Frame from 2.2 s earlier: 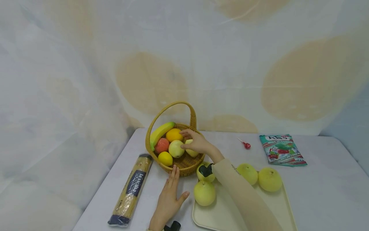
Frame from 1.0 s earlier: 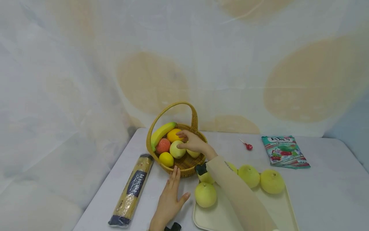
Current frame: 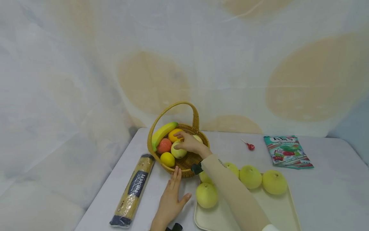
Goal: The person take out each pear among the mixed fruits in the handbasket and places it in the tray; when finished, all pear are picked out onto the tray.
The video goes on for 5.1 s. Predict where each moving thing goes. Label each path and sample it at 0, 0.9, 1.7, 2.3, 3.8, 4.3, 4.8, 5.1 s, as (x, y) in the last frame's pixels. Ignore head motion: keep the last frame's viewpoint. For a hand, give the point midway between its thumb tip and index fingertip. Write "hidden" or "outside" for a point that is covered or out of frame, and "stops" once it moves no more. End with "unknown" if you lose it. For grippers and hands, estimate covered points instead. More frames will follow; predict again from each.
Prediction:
pale yellow pear: (179, 150) (178, 150) (179, 152) (178, 149) (189, 149) (197, 150) (205, 155) (210, 158)
right hand: (175, 141) (176, 150) (176, 155) (175, 150) (187, 146) (195, 148) (203, 151) (208, 154)

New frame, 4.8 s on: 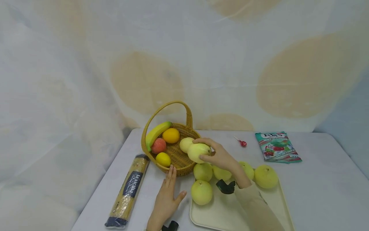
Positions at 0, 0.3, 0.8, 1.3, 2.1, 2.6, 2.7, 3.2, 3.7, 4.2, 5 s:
pale yellow pear: (199, 153) (204, 155) (210, 159) (216, 163) (223, 171) (224, 172) (224, 173) (225, 175) (226, 179) (226, 182) (223, 188)
right hand: (197, 149) (202, 152) (207, 155) (214, 159) (221, 167) (222, 168) (221, 168) (222, 171) (221, 174) (222, 177) (219, 183)

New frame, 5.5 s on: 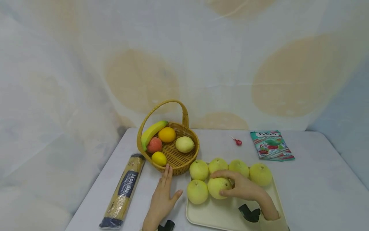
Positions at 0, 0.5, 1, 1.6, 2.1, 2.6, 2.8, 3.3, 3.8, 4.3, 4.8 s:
right hand: (215, 184) (216, 186) (217, 184) (221, 175) (222, 173) (223, 172) (223, 170) (220, 167) (214, 157) (203, 146) (196, 141)

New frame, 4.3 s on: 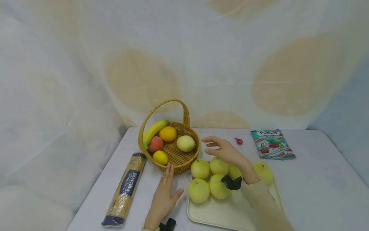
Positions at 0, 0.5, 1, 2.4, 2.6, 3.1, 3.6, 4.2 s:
right hand: (204, 145) (197, 140) (193, 138) (188, 133) (188, 133) (185, 132) stops

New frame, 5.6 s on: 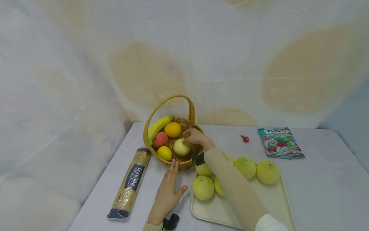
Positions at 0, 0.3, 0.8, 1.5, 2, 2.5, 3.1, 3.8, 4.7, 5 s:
pale yellow pear: (182, 148) (183, 150) (180, 148) (179, 148) (180, 149) (179, 144) (186, 141) (193, 140) (203, 139) (206, 140)
right hand: (183, 138) (182, 140) (179, 141) (174, 145) (175, 145) (175, 140) (182, 137) (188, 135) (197, 134) (201, 134)

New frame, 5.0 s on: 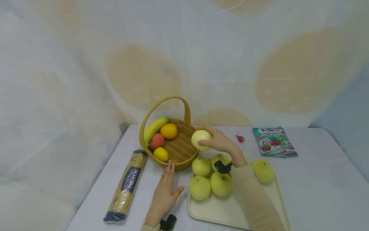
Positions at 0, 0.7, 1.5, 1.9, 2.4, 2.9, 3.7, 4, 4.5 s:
pale yellow pear: (202, 140) (210, 142) (223, 146) (234, 152) (245, 159) (247, 163) (249, 168) (249, 169) (251, 172)
right hand: (196, 134) (204, 137) (218, 141) (229, 147) (239, 155) (242, 158) (243, 163) (243, 165) (245, 168)

